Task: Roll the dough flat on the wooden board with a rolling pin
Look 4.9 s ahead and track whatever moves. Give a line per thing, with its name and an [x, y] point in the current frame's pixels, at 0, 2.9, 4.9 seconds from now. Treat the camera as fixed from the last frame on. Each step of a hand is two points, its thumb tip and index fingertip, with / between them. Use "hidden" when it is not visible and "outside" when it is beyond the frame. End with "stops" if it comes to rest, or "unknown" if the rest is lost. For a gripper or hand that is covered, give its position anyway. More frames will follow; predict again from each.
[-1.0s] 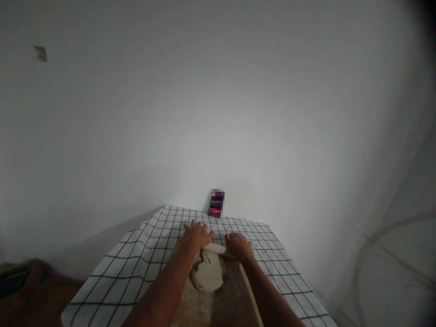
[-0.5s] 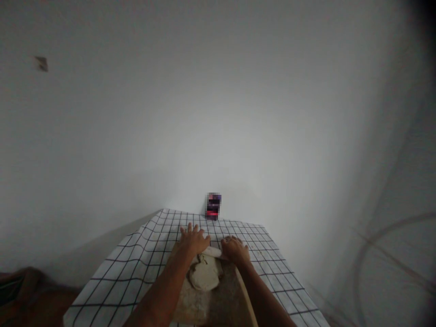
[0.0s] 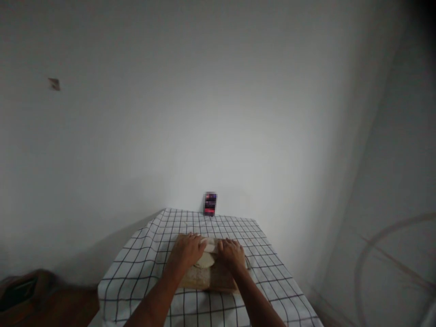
pale wooden rolling pin: [211, 247] [209, 256] [210, 249]
left hand: [204, 241]/[203, 241] [202, 255]/[203, 249] [203, 246]/[201, 245]

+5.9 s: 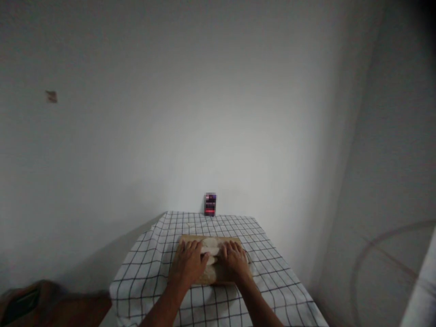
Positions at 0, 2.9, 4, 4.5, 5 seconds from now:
pale wooden rolling pin: [212, 251] [214, 242] [215, 249] [215, 251] [214, 243]
left hand: [209, 252]/[207, 248] [207, 225]/[203, 229] [205, 245]/[209, 250] unknown
right hand: [225, 253]/[224, 246] [223, 233]/[221, 236] unknown

